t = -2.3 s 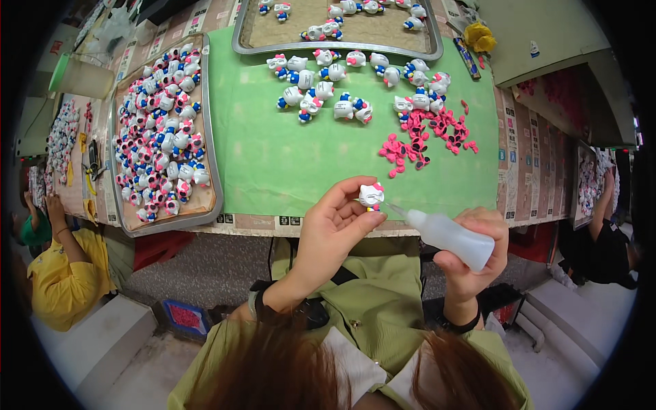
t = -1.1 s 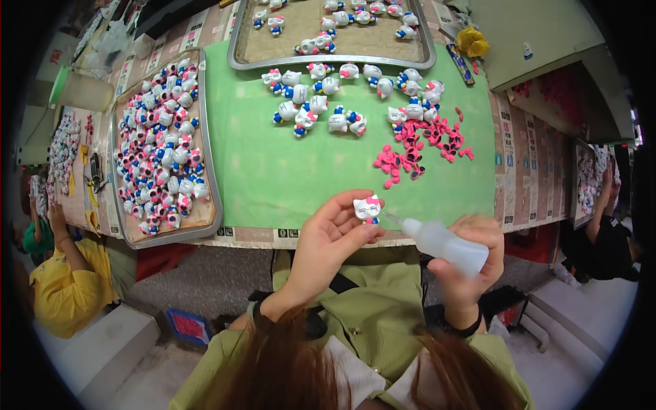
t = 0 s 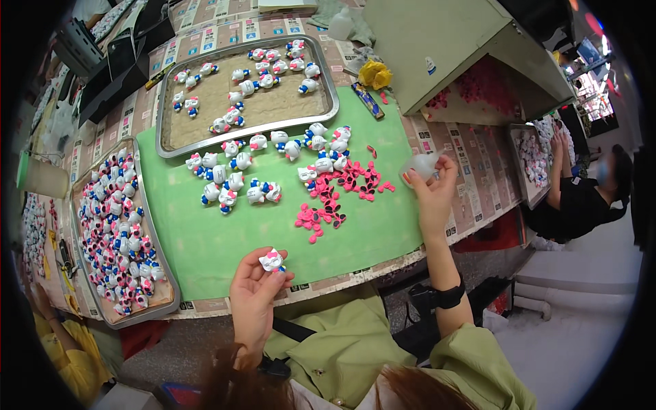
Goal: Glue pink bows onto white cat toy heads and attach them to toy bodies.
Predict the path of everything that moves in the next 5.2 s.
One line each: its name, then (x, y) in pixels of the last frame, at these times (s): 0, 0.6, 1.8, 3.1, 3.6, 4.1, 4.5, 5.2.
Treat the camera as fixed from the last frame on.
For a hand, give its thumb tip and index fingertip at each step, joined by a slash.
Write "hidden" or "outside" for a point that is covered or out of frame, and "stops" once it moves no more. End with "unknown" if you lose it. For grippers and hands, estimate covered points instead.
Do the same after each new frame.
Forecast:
white cat toy with blue body: (272, 261) (278, 265) (313, 267) (317, 277) (313, 266) (319, 271) (316, 271) (319, 279)
pink bow-shaped toy sunglasses: hidden hidden (314, 269) hidden (308, 265) (312, 267) (309, 270) (318, 284)
left hand: (280, 274)/(269, 248) (284, 277)/(276, 252) (319, 282)/(313, 252) (314, 288)/(312, 270) (299, 270)/(309, 245) (301, 271)/(311, 253) (303, 274)/(313, 254) (316, 290)/(316, 270)
right hand: (415, 172)/(438, 155) (389, 187)/(388, 176) (334, 275)/(323, 266) (331, 280)/(324, 267) (321, 286)/(318, 255) (321, 285)/(321, 255) (321, 284)/(323, 265) (332, 287)/(325, 268)

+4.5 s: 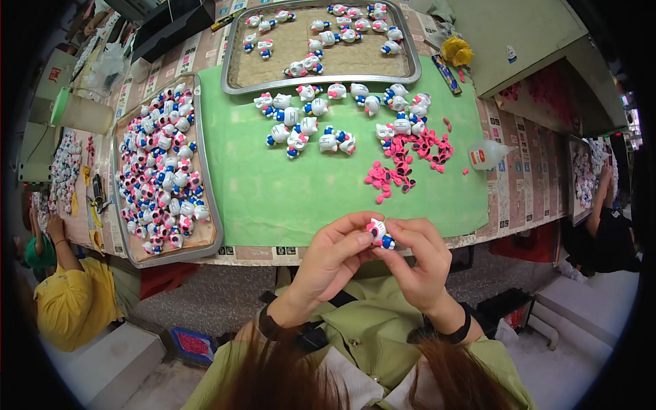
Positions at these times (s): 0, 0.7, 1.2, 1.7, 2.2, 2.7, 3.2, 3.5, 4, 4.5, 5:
translucent glue bottle: (488, 155) (488, 155) (488, 155) (488, 155) (488, 155) (488, 153) (442, 233) (446, 247) (438, 249) (446, 248) (458, 241)
white cat toy with blue body: (379, 233) (382, 242) (375, 233) (380, 233) (182, 178) hidden hidden hidden hidden hidden hidden
white cat toy with blue body: (296, 143) (296, 143) (296, 143) (296, 143) (296, 143) (302, 151) (362, 205) (361, 210) (365, 217) (363, 214) (359, 213)
pink bow-shaped toy sunglasses: (373, 231) (379, 246) (380, 237) (374, 232) hidden hidden hidden hidden hidden hidden hidden
left hand: (366, 233)/(379, 214) (376, 253)/(382, 231) (372, 247)/(369, 217) (362, 229)/(377, 220) (189, 180)/(175, 172) (307, 159)/(301, 143) (366, 220)/(360, 187) (364, 228)/(359, 195) (368, 232)/(363, 199) (363, 228)/(361, 198) (359, 229)/(355, 197)
right hand: (381, 248)/(390, 227) (392, 252)/(392, 231) (386, 243)/(391, 219) (382, 246)/(387, 224) (445, 217)/(467, 192) (478, 157)/(491, 140) (426, 252)/(456, 215) (423, 272)/(464, 234) (415, 271)/(453, 235) (425, 267)/(462, 233) (448, 252)/(476, 225)

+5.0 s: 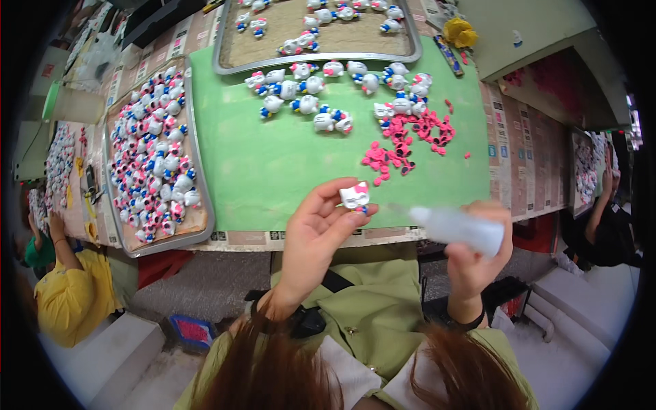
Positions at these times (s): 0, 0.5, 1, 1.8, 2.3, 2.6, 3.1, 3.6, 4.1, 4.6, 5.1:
translucent glue bottle: (460, 230) (487, 128) stops
white cat toy with blue body: (355, 197) (328, 189) (374, 206) (370, 205) (379, 212) (383, 224) (385, 224) (374, 215) (376, 217) (266, 170) hidden
pink bow-shaped toy sunglasses: hidden hidden (412, 169) (374, 207) (380, 220) (383, 232) (384, 232) (368, 215) (369, 212) hidden hidden
left hand: (355, 214)/(350, 179) (330, 202)/(323, 172) (373, 221)/(374, 190) (373, 218)/(373, 188) (376, 228)/(377, 199) (378, 236)/(378, 213) (376, 236)/(378, 213) (365, 224)/(372, 196) (362, 213)/(380, 193) (276, 174)/(271, 150) (189, 179)/(165, 151)
right hand: (449, 240)/(478, 212) (491, 129)/(513, 126) (419, 174)/(418, 164) (394, 218)/(383, 203) (390, 225)/(388, 200) (388, 231)/(390, 214) (387, 234)/(391, 213) (379, 230)/(387, 208) (375, 232)/(386, 206) (386, 224)/(397, 195) (403, 212)/(409, 188)

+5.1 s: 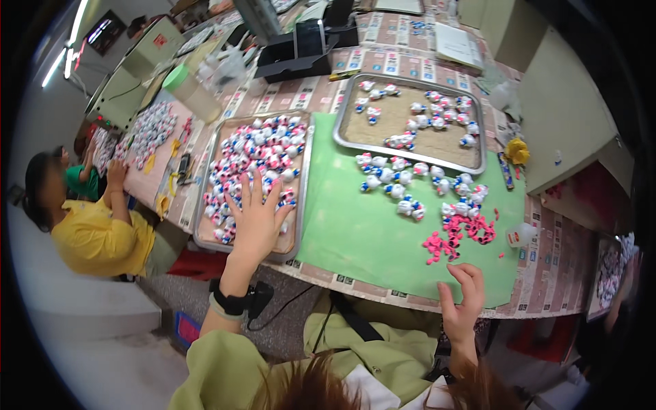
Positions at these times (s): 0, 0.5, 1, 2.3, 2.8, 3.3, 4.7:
translucent glue bottle: (522, 236) (522, 236) (522, 236) (481, 278) (461, 301) (457, 298) (502, 279)
white cat toy with blue body: hidden hidden hidden (407, 256) (411, 267) (412, 269) (400, 265)
bunch of white cat toys: (465, 197) (470, 197) (424, 190) (387, 190) stops
left hand: (287, 210)/(277, 181) (465, 206)/(479, 186) (434, 201)/(435, 189) (409, 263)/(413, 245) (413, 282)/(413, 255) (415, 287)/(416, 258) (404, 280)/(403, 254)
right hand: (442, 286)/(451, 268) (441, 292)/(451, 277) (455, 290)/(464, 276) (477, 288)/(484, 266) (439, 319)/(476, 297) (435, 316)/(471, 293) (491, 285)/(511, 277)

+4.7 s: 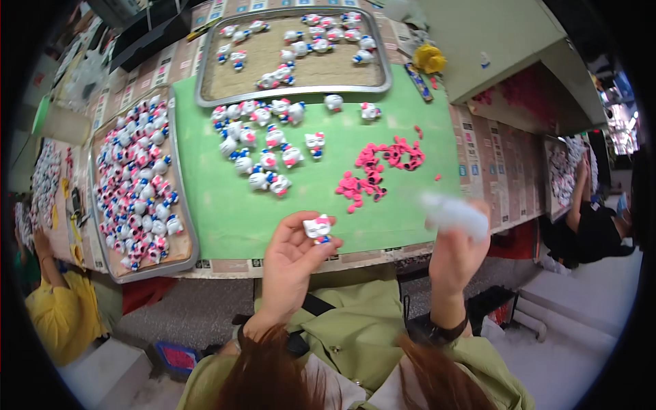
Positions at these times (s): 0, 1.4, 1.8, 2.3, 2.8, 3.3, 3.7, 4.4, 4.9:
translucent glue bottle: (455, 215) (453, 138) stops
white cat toy with blue body: (318, 229) (331, 225) (342, 228) (342, 229) (353, 242) (352, 243) (345, 235) (343, 240) (345, 229)
pink bow-shaped toy sunglasses: hidden (398, 185) (347, 230) (344, 232) (354, 250) (353, 250) (338, 234) (337, 236) (340, 229)
left hand: (329, 245)/(317, 213) (339, 242)/(331, 213) (347, 246)/(340, 211) (347, 248)/(343, 210) (348, 255)/(351, 230) (346, 255)/(350, 235) (333, 238)/(343, 217) (334, 234)/(344, 221) (336, 237)/(343, 213)
right hand: (441, 223)/(463, 206) (406, 194)/(405, 186) (369, 238)/(362, 226) (368, 248)/(355, 232) (366, 252)/(362, 231) (363, 251)/(360, 233) (350, 252)/(356, 228) (350, 255)/(353, 233) (355, 248)/(357, 219)

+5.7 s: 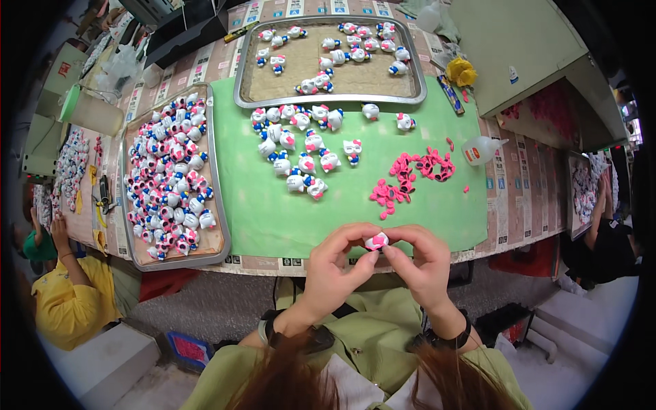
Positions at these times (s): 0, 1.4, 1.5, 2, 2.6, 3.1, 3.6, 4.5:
translucent glue bottle: (480, 150) (480, 150) (480, 150) (480, 152) (482, 195) (445, 223) (448, 254) (434, 257)
white cat toy with blue body: (295, 182) (295, 182) (299, 183) (282, 176) (321, 214) (347, 211) (362, 221) (366, 224)
left hand: (371, 252)/(373, 227) (281, 198)/(281, 177) (293, 197)/(294, 176) (289, 191)/(278, 174) (322, 209)/(325, 192) (353, 225)/(348, 190) (367, 239)/(362, 205) (371, 240)/(367, 209)
right hand: (387, 251)/(388, 230) (473, 214)/(498, 192) (487, 204)/(517, 185) (464, 166)/(491, 145) (476, 199)/(477, 173) (441, 234)/(451, 209) (430, 272)/(466, 238) (412, 275)/(450, 243)

